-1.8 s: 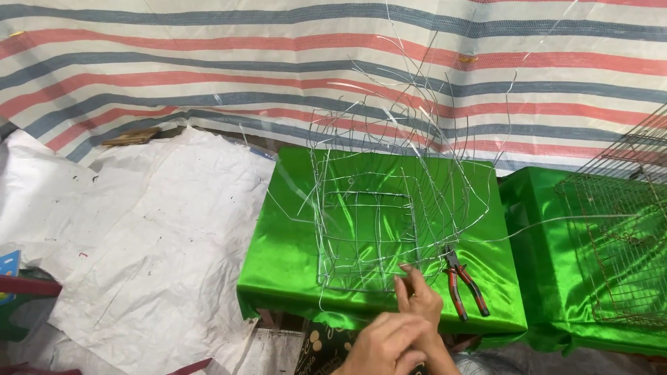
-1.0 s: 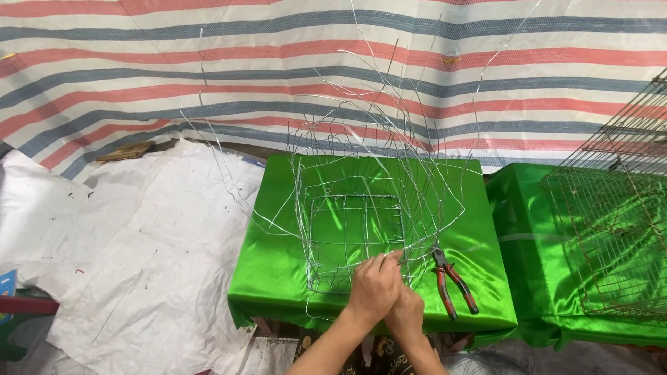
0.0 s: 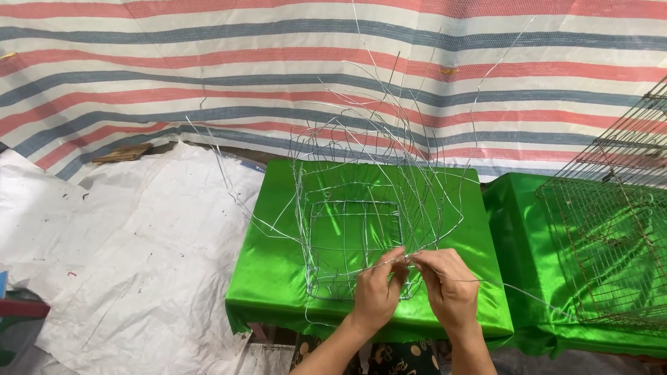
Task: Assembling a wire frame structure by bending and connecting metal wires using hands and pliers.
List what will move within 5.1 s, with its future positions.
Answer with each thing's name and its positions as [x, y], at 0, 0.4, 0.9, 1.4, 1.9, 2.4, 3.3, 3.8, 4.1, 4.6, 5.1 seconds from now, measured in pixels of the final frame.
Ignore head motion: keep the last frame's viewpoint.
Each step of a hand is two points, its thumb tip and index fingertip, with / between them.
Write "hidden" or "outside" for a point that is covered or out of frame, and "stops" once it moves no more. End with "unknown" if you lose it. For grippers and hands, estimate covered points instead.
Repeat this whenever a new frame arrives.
silver wire cage frame: [365, 210] [365, 209] [363, 210] [360, 210] [360, 209] [360, 208] [362, 208] [358, 198] [359, 194] [358, 189] [356, 184]
left hand: [407, 269]/[404, 250] [404, 267]/[411, 257] [404, 269]/[403, 277] [393, 262]/[403, 263] [398, 262]/[405, 264] [373, 283]/[373, 248] [353, 298]/[355, 290] [352, 290]/[357, 284] [358, 296]/[364, 275] [353, 279]/[362, 269] [358, 277]/[361, 262]
right hand: [415, 264]/[413, 255] [406, 271]/[407, 264] [400, 269]/[399, 260] [389, 269]/[401, 270] [383, 240]/[405, 256] [435, 277]/[434, 269] [403, 303]/[404, 297] [405, 296]/[389, 292] [410, 290]/[402, 286] [411, 283]/[400, 282] [407, 280]/[392, 278]

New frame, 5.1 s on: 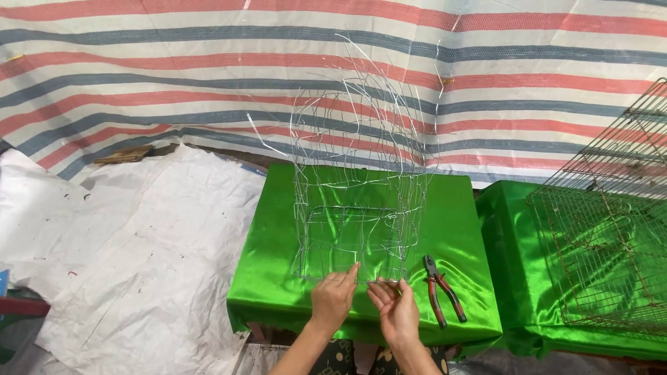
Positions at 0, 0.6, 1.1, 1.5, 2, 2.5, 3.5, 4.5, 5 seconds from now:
silver wire cage frame: [354, 192] [359, 198] [368, 208] [367, 211] [367, 208] [369, 212] [371, 214] [368, 207] [369, 209]
left hand: [355, 281]/[359, 266] [365, 287]/[371, 275] [375, 297]/[375, 279] [379, 299]/[373, 295] [380, 298]/[380, 277] [379, 299]/[382, 281] [378, 302]/[378, 294] [404, 301]/[403, 268] [397, 273]/[398, 267]
right hand: [402, 283]/[388, 281] [408, 286]/[393, 287] [380, 293]/[392, 280] [375, 287]/[378, 282] [383, 287]/[392, 274] [386, 284]/[387, 283] [393, 278]/[388, 273] [383, 290]/[380, 281] [407, 288]/[406, 280]

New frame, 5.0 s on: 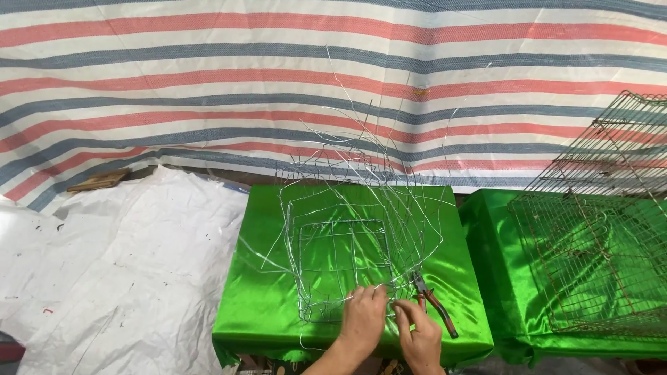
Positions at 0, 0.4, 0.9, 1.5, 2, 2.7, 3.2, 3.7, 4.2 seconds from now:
left hand: [385, 296]/[385, 290] [380, 298]/[387, 289] [382, 294]/[385, 300] [318, 326]/[321, 314] [323, 305]/[298, 285] [335, 280]/[318, 260] [326, 294]/[311, 290] [321, 295]/[301, 300] [312, 293]/[299, 280]
right hand: [396, 311]/[395, 303] [393, 297]/[389, 296] [389, 291]/[387, 299] [437, 279]/[455, 255] [427, 275]/[447, 250] [349, 290]/[357, 271] [333, 299]/[349, 290] [330, 293]/[351, 286] [429, 276]/[435, 262]

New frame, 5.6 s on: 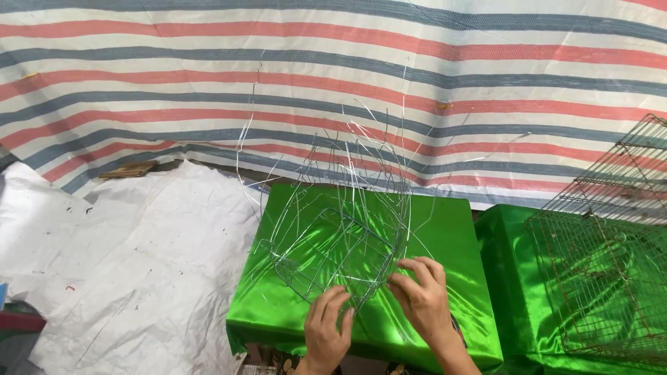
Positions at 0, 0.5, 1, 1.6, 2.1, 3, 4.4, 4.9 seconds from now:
silver wire cage frame: [346, 227] [341, 228] [343, 234] [340, 235] [337, 234] [340, 237] [338, 241] [334, 240]
left hand: [351, 308]/[348, 294] [369, 310]/[366, 288] [377, 301]/[380, 295] [378, 301]/[380, 301] [371, 304]/[371, 293] [373, 299]/[374, 301] [345, 309]/[338, 304] [361, 298]/[347, 291]
right hand: [387, 283]/[392, 278] [386, 285]/[386, 275] [386, 291]/[391, 279] [382, 285]/[383, 280] [385, 285]/[383, 272] [380, 291]/[378, 269] [374, 292]/[380, 286] [371, 291]/[366, 285]

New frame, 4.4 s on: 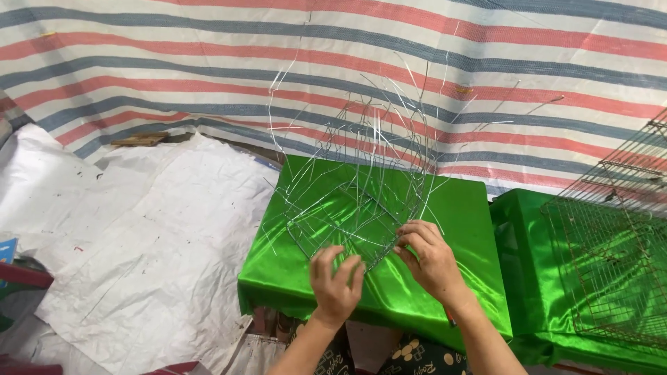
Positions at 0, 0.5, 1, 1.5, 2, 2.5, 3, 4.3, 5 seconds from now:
left hand: [364, 262]/[357, 257] [380, 253]/[366, 246] [368, 249]/[353, 239] [366, 258]/[357, 252] [381, 228]/[379, 221] [378, 225]/[377, 221] [373, 231]/[372, 222] [360, 247]/[355, 241] [356, 235]/[358, 224]
right hand: [393, 249]/[399, 244] [389, 248]/[385, 243] [383, 243]/[378, 245] [385, 251]/[379, 243] [385, 249]/[377, 251] [372, 247]/[376, 251] [371, 243]/[377, 252] [370, 245]/[363, 246] [370, 243]/[366, 247]

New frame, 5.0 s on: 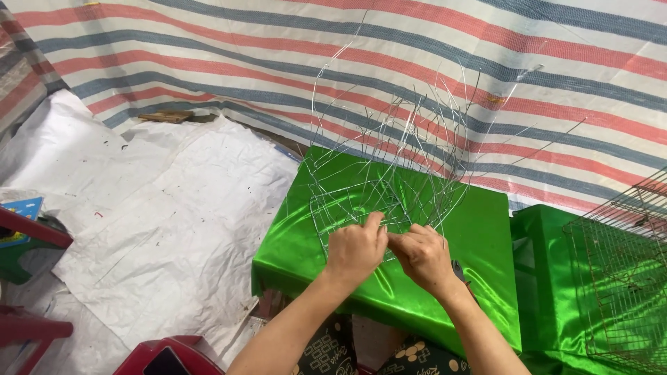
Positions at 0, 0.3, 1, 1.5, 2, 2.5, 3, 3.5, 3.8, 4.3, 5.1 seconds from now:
silver wire cage frame: [382, 192] [382, 191] [377, 189] [377, 190] [372, 190] [369, 189] [366, 188] [369, 189] [362, 186] [365, 183] [370, 184]
left hand: [380, 228]/[382, 218] [381, 232]/[379, 229] [376, 243]/[368, 243] [376, 242]/[374, 243] [367, 235]/[366, 237] [363, 229]/[363, 236] [357, 230]/[354, 233] [352, 229]/[355, 224] [348, 230]/[350, 227] [351, 233]/[354, 227] [347, 240]/[353, 241]
right hand: [392, 239]/[387, 243] [390, 240]/[384, 243] [389, 246]/[384, 246] [388, 245]/[384, 243] [384, 244]/[381, 243] [370, 231]/[372, 236] [363, 231]/[358, 228] [361, 237]/[356, 235] [356, 232]/[349, 231] [364, 232]/[359, 232] [360, 238]/[360, 240]

